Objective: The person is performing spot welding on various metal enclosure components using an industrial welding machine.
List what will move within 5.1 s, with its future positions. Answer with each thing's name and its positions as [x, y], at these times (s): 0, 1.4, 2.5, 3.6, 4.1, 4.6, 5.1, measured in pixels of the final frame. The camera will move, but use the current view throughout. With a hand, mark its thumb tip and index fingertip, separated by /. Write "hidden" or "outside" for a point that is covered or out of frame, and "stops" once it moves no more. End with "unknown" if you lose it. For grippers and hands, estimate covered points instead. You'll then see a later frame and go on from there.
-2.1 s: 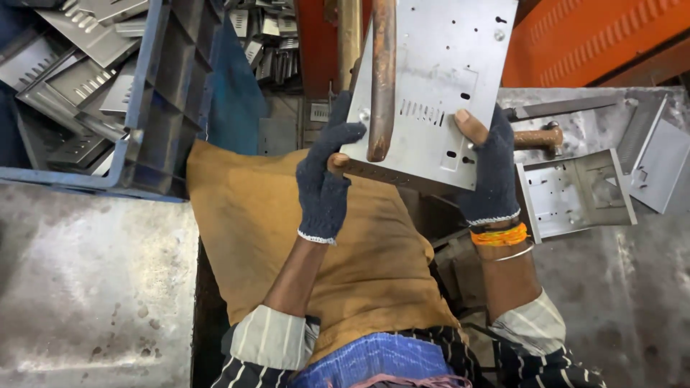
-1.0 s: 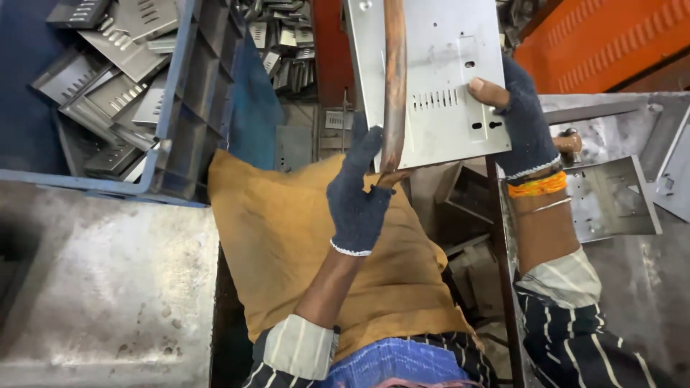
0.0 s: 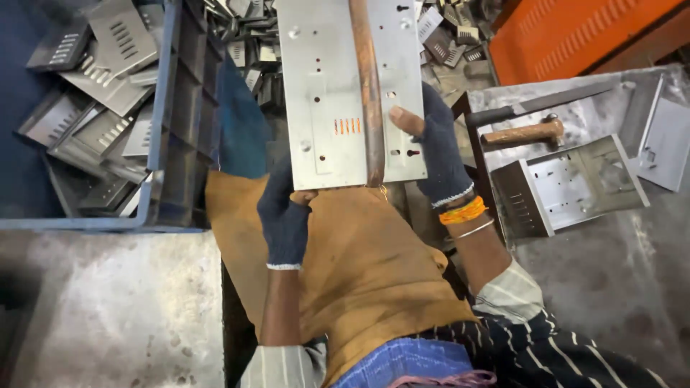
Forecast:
perforated sheet metal enclosure: [354, 92] [423, 122] [430, 122] [279, 146] [272, 124] [273, 133] [279, 125]
left hand: [308, 188]/[296, 158] [352, 173]/[322, 107] [312, 168]/[317, 110] [337, 139]/[318, 150] [332, 135]/[307, 147] [333, 138]/[317, 146] [339, 145]/[320, 137]
right hand: [394, 112]/[393, 82] [377, 123]/[394, 135] [380, 133]/[404, 150] [368, 189]/[384, 125] [362, 177]/[382, 111] [369, 185]/[378, 123] [399, 158]/[392, 115]

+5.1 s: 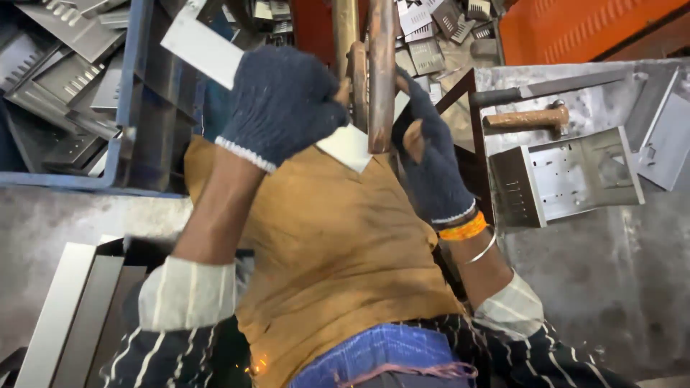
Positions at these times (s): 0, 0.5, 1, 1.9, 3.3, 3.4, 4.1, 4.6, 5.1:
perforated sheet metal enclosure: [275, 81] [300, 83] [299, 169] [589, 156] [596, 198] stops
perforated sheet metal enclosure: [59, 313] [59, 313] [59, 313] hidden hidden hidden [37, 321] [8, 313] [65, 224]
left hand: [342, 111]/[321, 101] [353, 115]/[336, 107] [351, 190]/[330, 188] [557, 226]/[545, 221] [486, 198]/[481, 198] [456, 185]/[444, 197] [110, 307]/[33, 321] [66, 293]/[17, 311] [35, 243]/outside
right hand: [409, 133]/[404, 82] [449, 129]/[411, 94] [396, 212]/[411, 131] [652, 177]/[636, 194] [514, 177]/[524, 182] [465, 177]/[467, 180] [270, 250]/[257, 237] [221, 263]/[205, 252] [231, 221]/[228, 198]

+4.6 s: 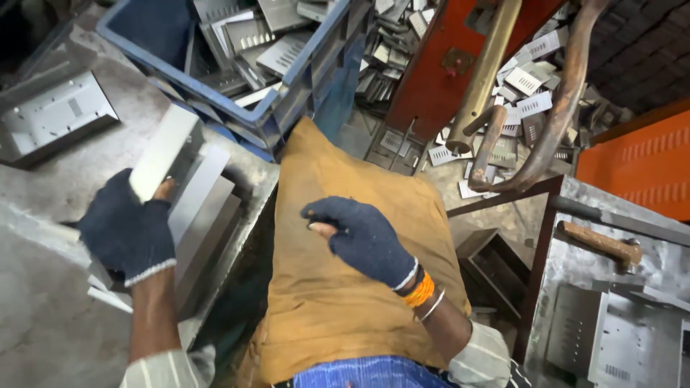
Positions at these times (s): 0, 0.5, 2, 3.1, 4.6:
perforated sheet metal enclosure: [146, 183] [281, 132] outside [586, 213] [658, 157]
louvered metal end plate: hidden hidden [380, 223] [445, 216] [487, 139]
left hand: [171, 191]/[135, 186] [252, 141]/[218, 92] [375, 212]/[405, 236] [438, 189]/[453, 209] [506, 182]/[469, 121]
right hand: [315, 229]/[308, 215] [342, 200]/[354, 180] outside [525, 263]/[530, 242] [564, 193]/[559, 170]

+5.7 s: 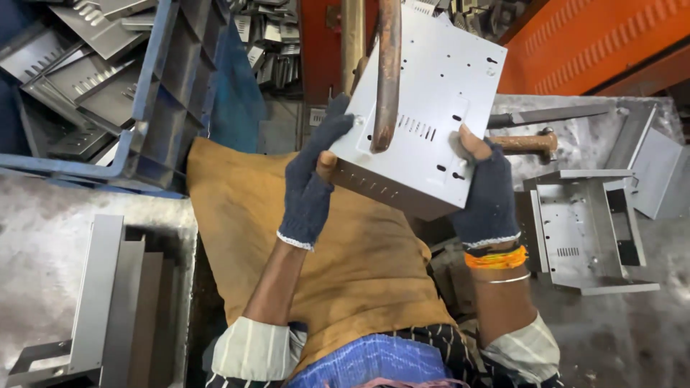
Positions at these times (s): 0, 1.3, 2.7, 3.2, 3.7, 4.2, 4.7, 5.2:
perforated sheet metal enclosure: [420, 108] [428, 66] [359, 55] [405, 118] [448, 106] [450, 100] [455, 103] [349, 211]
louvered metal end plate: [394, 192] hidden hidden hidden hidden hidden hidden [347, 210]
left hand: [333, 151]/[350, 122] [379, 159]/[366, 110] [283, 143]/[284, 126] [353, 138]/[317, 130] [367, 150]/[344, 77] [361, 161]/[351, 86] [350, 116]/[347, 71] [264, 205]/[290, 186]
right hand: [474, 134]/[449, 125] [473, 73]/[458, 61] [404, 90]/[398, 64] [443, 133]/[455, 114] [403, 99]/[419, 121] [404, 110]/[426, 132] [409, 99]/[429, 115] [420, 182]/[413, 192]

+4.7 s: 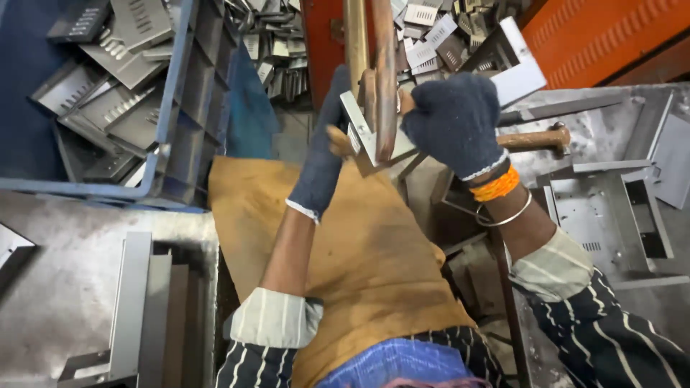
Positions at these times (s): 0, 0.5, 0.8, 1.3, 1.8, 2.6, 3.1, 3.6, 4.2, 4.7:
perforated sheet metal enclosure: [442, 102] [348, 213] [378, 207] [294, 110] [291, 100] [315, 92] [488, 220] [654, 188] [603, 212] [603, 212]
perforated sheet metal enclosure: [124, 313] [124, 313] [124, 313] [124, 313] [124, 313] [124, 313] [124, 313] [124, 313] [124, 313] [100, 298]
louvered metal end plate: hidden [347, 214] [375, 210] hidden hidden hidden hidden [575, 179] [583, 223] [583, 223]
left hand: [346, 122]/[342, 79] [271, 213]/[295, 194] [301, 193]/[307, 218] [358, 112]/[330, 123] [349, 115]/[335, 115] [368, 98]/[349, 104] [546, 250]/[531, 234] [541, 207]/[522, 206] [359, 176]/[364, 154] [135, 303]/[94, 306]
right hand: [402, 102]/[422, 116] [420, 181]/[414, 192] [443, 170]/[435, 164] [381, 165]/[401, 103] [383, 162]/[396, 106] [411, 122]/[409, 90] [613, 189]/[600, 210] [581, 188]/[605, 178] [387, 194]/[386, 173] [268, 270]/[263, 254]

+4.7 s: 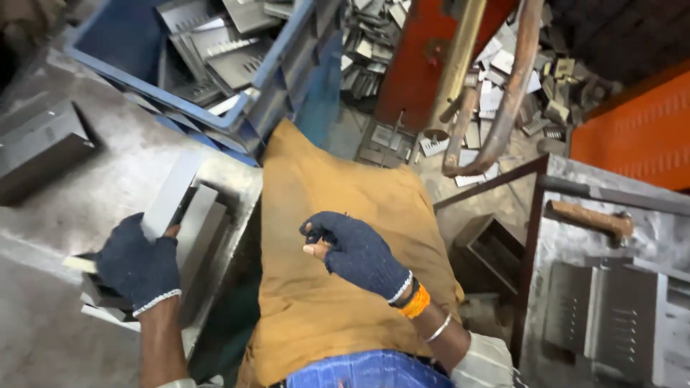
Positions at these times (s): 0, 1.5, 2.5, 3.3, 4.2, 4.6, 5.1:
perforated sheet metal enclosure: [151, 221] [333, 140] [375, 97] [526, 170] [542, 158] [566, 118] [570, 107]
louvered metal end plate: hidden [226, 123] [244, 83] [360, 190] [409, 184] [420, 152] [430, 126]
left hand: [175, 237]/[142, 226] [246, 109]/[230, 96] [227, 111]/[237, 82] [356, 183]/[396, 182] [417, 199]/[401, 172] [451, 192]/[406, 130] [461, 168]/[419, 105]
right hand: [309, 250]/[308, 233] [367, 218]/[393, 200] [399, 208]/[421, 191] [467, 239]/[497, 213] [491, 226]/[507, 202] [504, 182]/[497, 164] [484, 179]/[494, 160]

